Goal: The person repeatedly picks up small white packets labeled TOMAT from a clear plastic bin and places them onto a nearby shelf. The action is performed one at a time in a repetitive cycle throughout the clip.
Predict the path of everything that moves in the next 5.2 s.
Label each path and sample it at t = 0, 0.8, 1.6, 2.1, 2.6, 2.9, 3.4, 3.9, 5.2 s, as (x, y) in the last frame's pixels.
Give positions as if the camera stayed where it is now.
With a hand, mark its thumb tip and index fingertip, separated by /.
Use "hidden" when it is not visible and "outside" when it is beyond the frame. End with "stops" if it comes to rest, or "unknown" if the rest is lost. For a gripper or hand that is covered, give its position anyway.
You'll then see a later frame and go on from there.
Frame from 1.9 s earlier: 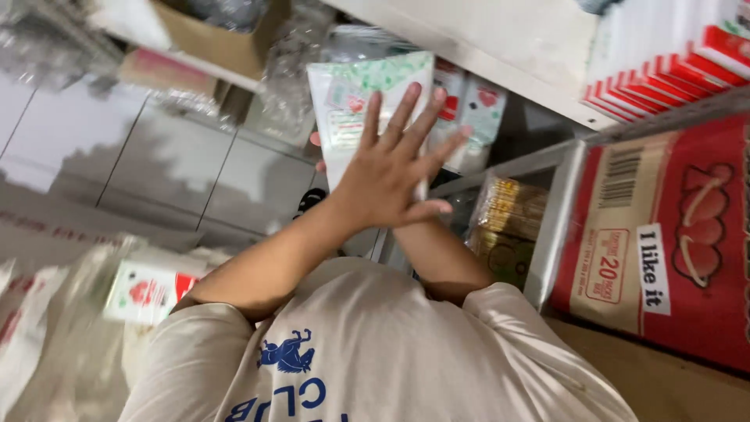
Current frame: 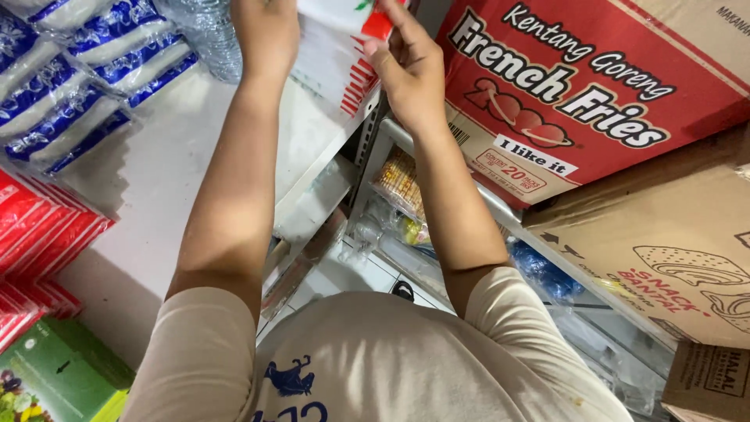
left hand: outside/(279, 5) outside (303, 349)/(282, 318) outside outside outside outside outside outside
right hand: (371, 42)/outside (374, 38)/(374, 9) (366, 209)/(353, 209) (366, 388)/(353, 398) outside outside outside outside outside

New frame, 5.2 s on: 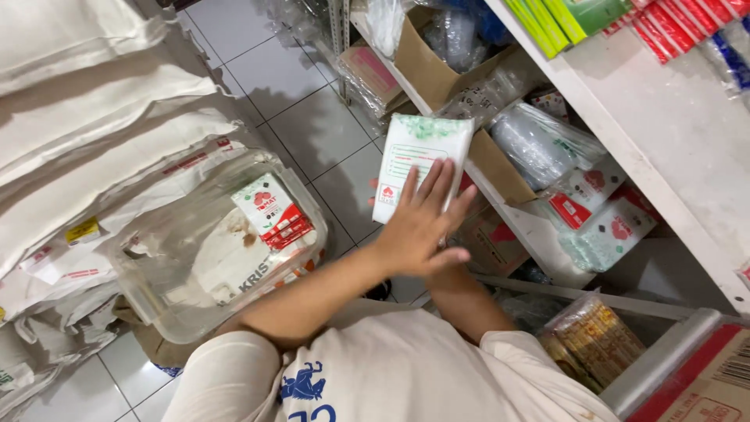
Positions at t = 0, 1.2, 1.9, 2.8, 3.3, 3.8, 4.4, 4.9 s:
white and red TOMAT packet: (421, 168) outside outside outside outside outside hidden hidden
left hand: (467, 257)/(468, 184) outside outside outside outside outside (526, 139)/(521, 140) (295, 178)/(299, 182)
right hand: (444, 200)/(419, 157) (713, 203)/outside outside outside outside outside (641, 209)/(626, 210) (403, 188)/(400, 193)

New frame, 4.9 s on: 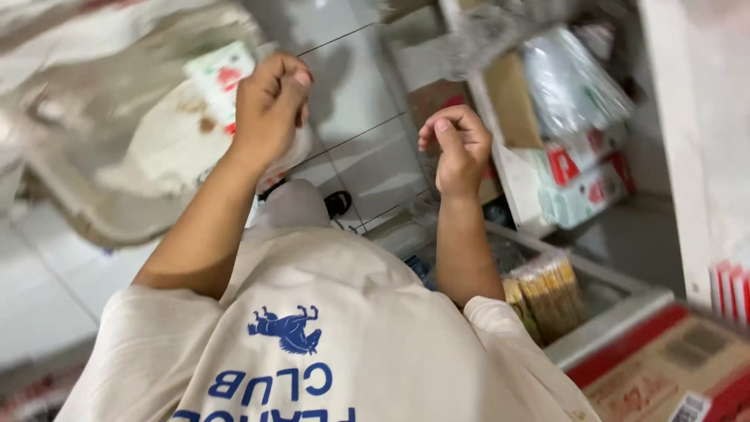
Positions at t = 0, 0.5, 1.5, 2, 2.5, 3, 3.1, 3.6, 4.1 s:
white and red TOMAT packet: (225, 84) (230, 88) (180, 142) (173, 98) (228, 94) (252, 85) (258, 91) (262, 93) (422, 102)
left hand: (301, 76)/(305, 83) (196, 117)/(203, 118) (88, 159)/(150, 119) (45, 115)/(127, 62) (180, 104)/(195, 48) (270, 124)/(234, 14) (199, 69)/outside (192, 58)/(236, 40) (388, 25)/(399, 63)
right hand: (441, 123)/(433, 128) (244, 105)/(252, 93) (206, 133)/(195, 106) (88, 214)/(12, 126) (184, 144)/(198, 50) (285, 151)/(259, 25) (278, 165)/(236, 17) (248, 154)/(286, 62) (482, 173)/(475, 153)

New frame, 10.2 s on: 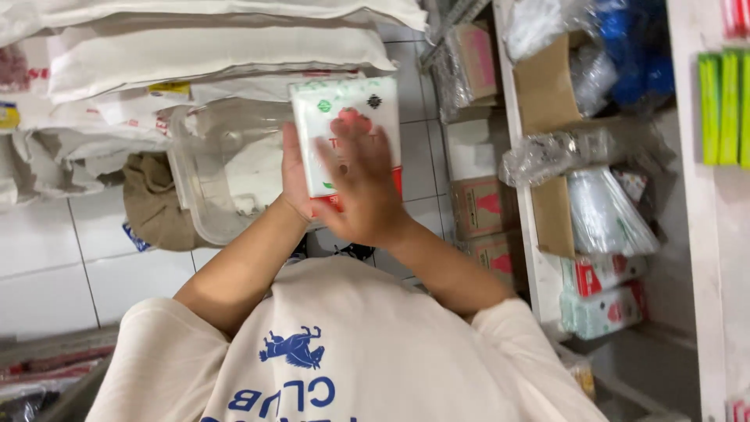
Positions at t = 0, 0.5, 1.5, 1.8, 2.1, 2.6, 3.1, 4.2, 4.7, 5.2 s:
white and red TOMAT packet: (347, 143) (344, 153) (419, 179) (412, 165) (448, 174) (588, 218) outside outside hidden hidden
left hand: (279, 130)/(343, 120) (284, 127)/(369, 124) (369, 146)/(352, 90) (406, 153)/(419, 143) (424, 131)/(447, 137) (575, 166)/(561, 171) outside/(742, 251) outside outside outside
right hand: (313, 199)/(321, 140) (367, 155)/(409, 90) (458, 208)/(431, 133) (381, 192)/(447, 142) (453, 228)/(458, 207) (582, 277)/(573, 252) (725, 366)/(724, 339) outside outside outside

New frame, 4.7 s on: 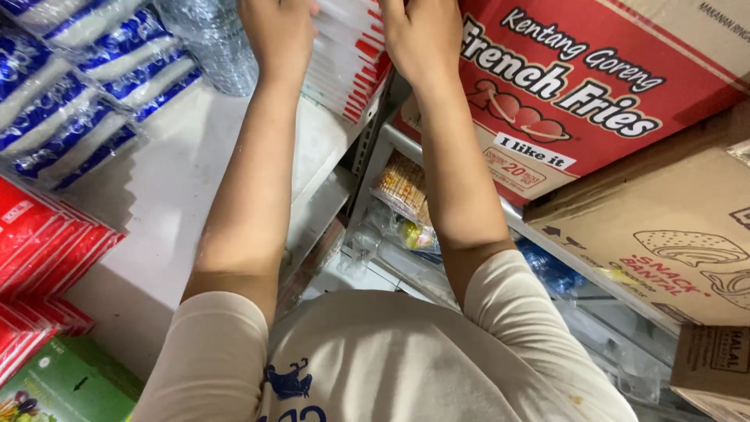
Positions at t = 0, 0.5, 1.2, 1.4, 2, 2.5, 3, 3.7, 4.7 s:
left hand: outside/(306, 4) (316, 29)/(295, 27) (352, 354)/(365, 360) outside outside outside outside outside outside
right hand: outside (409, 39)/(418, 6) (422, 217)/(416, 226) (415, 301)/(413, 304) outside outside outside outside outside

